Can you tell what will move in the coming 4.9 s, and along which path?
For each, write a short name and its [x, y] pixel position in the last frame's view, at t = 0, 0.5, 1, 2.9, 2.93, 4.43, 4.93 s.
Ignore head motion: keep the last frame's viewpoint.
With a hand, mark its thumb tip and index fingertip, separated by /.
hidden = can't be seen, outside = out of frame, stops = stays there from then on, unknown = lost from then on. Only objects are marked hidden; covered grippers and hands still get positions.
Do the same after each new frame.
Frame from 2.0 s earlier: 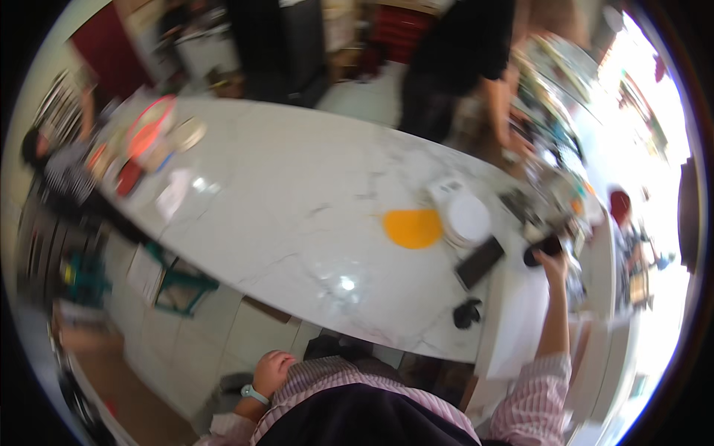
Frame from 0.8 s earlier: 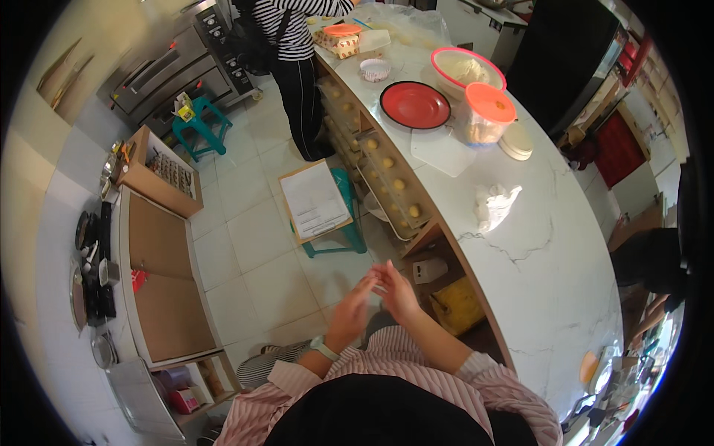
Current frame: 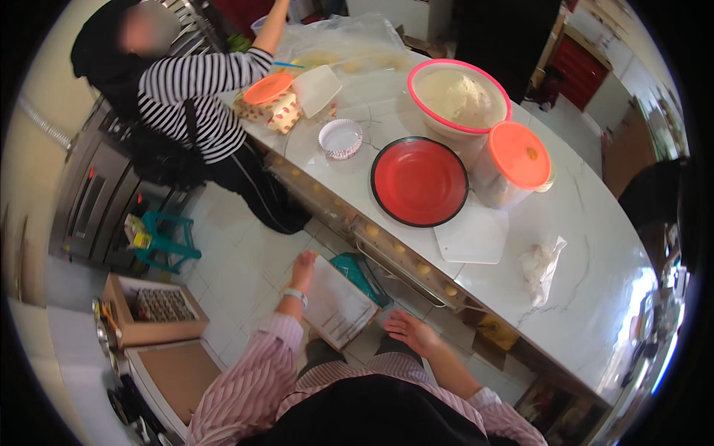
large metal baking tray: [312, 195] [316, 183] [307, 182] [247, 312] [248, 318] [546, 361] [591, 304]
clear plastic sheet: hidden [322, 183] [316, 181] [256, 306] [257, 312] [547, 362] [595, 309]
pale dough piece: hidden hidden hidden [255, 384] [254, 389] [492, 440] [573, 378]
pale dough piece: hidden hidden hidden [231, 366] [232, 371] [482, 424] [562, 369]
left hand: [313, 251]/[313, 253] [321, 191]/[323, 190] [313, 198]/[314, 202] [181, 303]/[192, 309] [182, 307]/[194, 313] [459, 346]/[449, 342] [522, 313]/[519, 297]
right hand: [405, 311]/[388, 314] [360, 386]/[354, 383] [344, 373]/[340, 370] [279, 387]/[281, 383] [279, 393]/[282, 389] [510, 444]/[505, 438] [586, 373]/[582, 371]

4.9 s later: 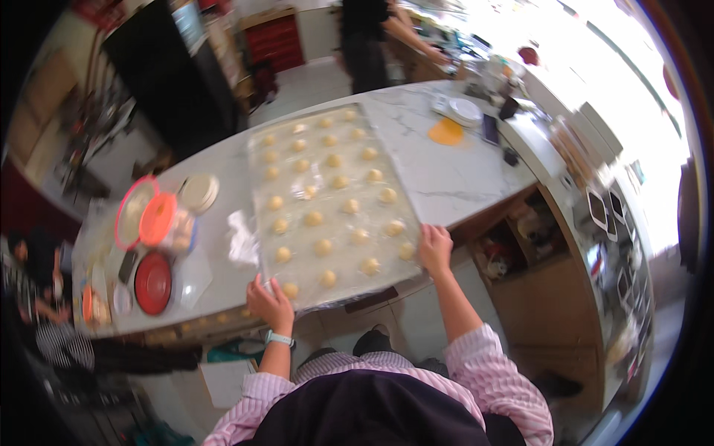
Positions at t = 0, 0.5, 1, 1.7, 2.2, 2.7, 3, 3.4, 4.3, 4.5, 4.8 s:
clear plastic sheet: [327, 203] [323, 198] [323, 198] [323, 198] [323, 198] [323, 198] [325, 186] [318, 160] [305, 148] [292, 126] [274, 114]
metal flour tin: hidden hidden hidden outside outside [470, 241] [458, 191] [454, 186] stops
pale dough piece: [406, 251] [396, 224] stops
pale dough piece: [370, 265] [362, 240] stops
left hand: [273, 282]/[257, 277] [301, 262]/[286, 245] [402, 412]/[403, 406] [353, 430]/[350, 427] [347, 388]/[340, 383] [312, 287]/[303, 272] [303, 261]/[300, 261] [267, 120]/[261, 125] [279, 178]/[274, 173] [296, 145]/[292, 143] [283, 122]/[283, 121]
right hand: [426, 227]/[424, 229] [412, 325]/[422, 317] outside outside outside [485, 259]/[486, 259] [475, 206]/[475, 205] [497, 179]/[503, 177] [330, 102]/[325, 107] [306, 87]/[302, 94] [306, 84]/[300, 95]

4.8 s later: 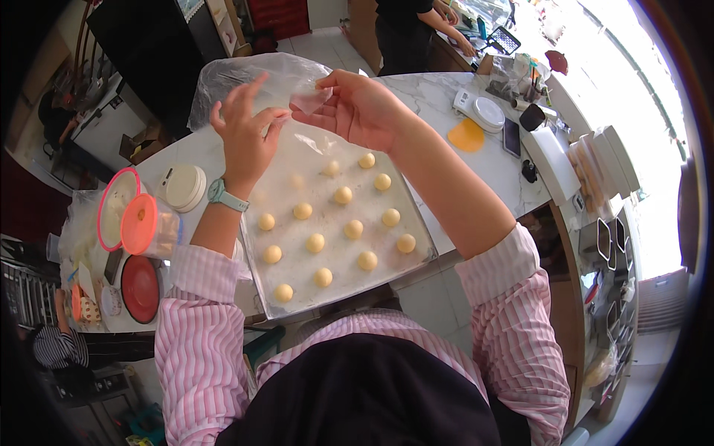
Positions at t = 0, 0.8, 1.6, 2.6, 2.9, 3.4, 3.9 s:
clear plastic sheet: [273, 111] [336, 87] [464, 108] [454, 148] stops
left hand: [284, 122]/[284, 120] [347, 11]/[346, 4] [420, 114]/[411, 109] [351, 178]/[365, 180] [370, 238]/[412, 237] [305, 258]/[328, 246] [331, 260]/[350, 253]
right hand: [320, 79]/[310, 94] [487, 146]/[489, 133] [540, 200]/[541, 194] [469, 217]/[463, 209] [407, 271]/[407, 244] [399, 266]/[403, 237] [467, 213]/[463, 210]

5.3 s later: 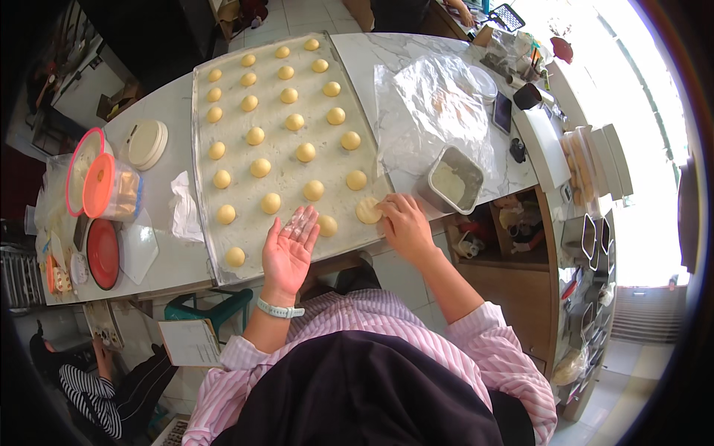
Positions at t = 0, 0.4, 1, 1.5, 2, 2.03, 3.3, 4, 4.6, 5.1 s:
pale dough piece: [369, 210] [369, 211] [357, 216] [368, 212] [380, 218] [380, 221] [375, 224] [379, 209] stops
left hand: [276, 220]/[302, 208] [289, 223]/[312, 213] [357, 219]/[362, 217] [366, 217]/[366, 210] [369, 211]/[373, 205] [370, 211]/[373, 206] [369, 208]/[372, 213] [356, 191]/[358, 187] [336, 201]/[337, 193] [265, 214]/[310, 208]
right hand: [385, 222]/[380, 206] [383, 223]/[375, 214] [363, 235]/[367, 215] [374, 219]/[376, 201] [388, 213]/[385, 198] [386, 215]/[382, 200] [386, 215]/[383, 199] [379, 212]/[375, 201] [448, 186]/[444, 184] [329, 260]/[331, 220]

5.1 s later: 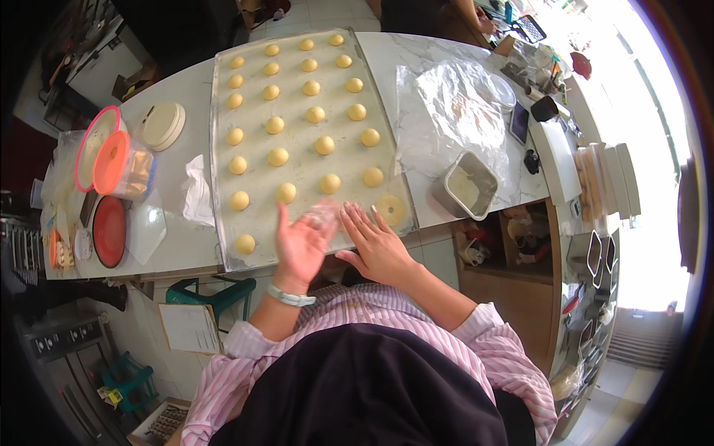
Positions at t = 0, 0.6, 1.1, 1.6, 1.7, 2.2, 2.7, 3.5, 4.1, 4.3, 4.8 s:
pale dough piece: hidden [335, 219] [335, 219] [335, 219] [335, 219] [335, 219] [337, 220] [340, 218] [323, 225] [340, 222] [353, 232]
left hand: [280, 204]/[325, 202] [246, 226]/[267, 215] [257, 222]/[275, 212] [283, 220]/[329, 217] [263, 222]/[305, 214] [253, 230]/[277, 217] [256, 230]/[276, 218] [313, 243]/[330, 240] [330, 220]/[338, 217] [339, 224]/[339, 214] [341, 220]/[345, 212]
right hand: [340, 254]/[345, 215] [341, 239]/[341, 206] [470, 192]/[465, 189] [338, 259]/[340, 221] [333, 254]/[336, 214] unknown

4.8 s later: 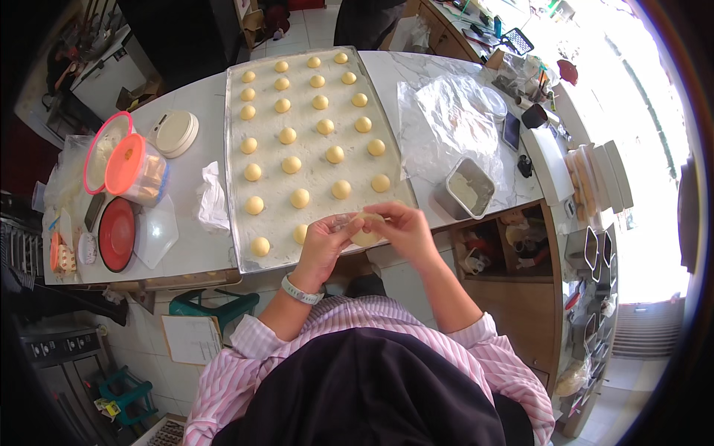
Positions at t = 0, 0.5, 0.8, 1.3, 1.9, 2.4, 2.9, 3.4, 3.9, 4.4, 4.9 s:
left hand: [354, 220]/[356, 213] [360, 218]/[365, 216] [360, 218]/[365, 219] [361, 218]/[366, 219] [360, 217]/[363, 221] [334, 223]/[331, 214] [372, 241]/[360, 211] [227, 255]/[268, 234] [210, 272]/[237, 252] [223, 253]/[245, 237] [264, 241]/[306, 233]
right hand: [369, 226]/[366, 213] [376, 222]/[371, 213] [376, 226]/[371, 216] [379, 226]/[373, 215] [369, 227]/[362, 215] [414, 196]/[409, 184] [469, 193]/[468, 190] [302, 267]/[299, 226] [310, 257]/[302, 226] [466, 190]/[463, 185] [317, 274]/[312, 240]

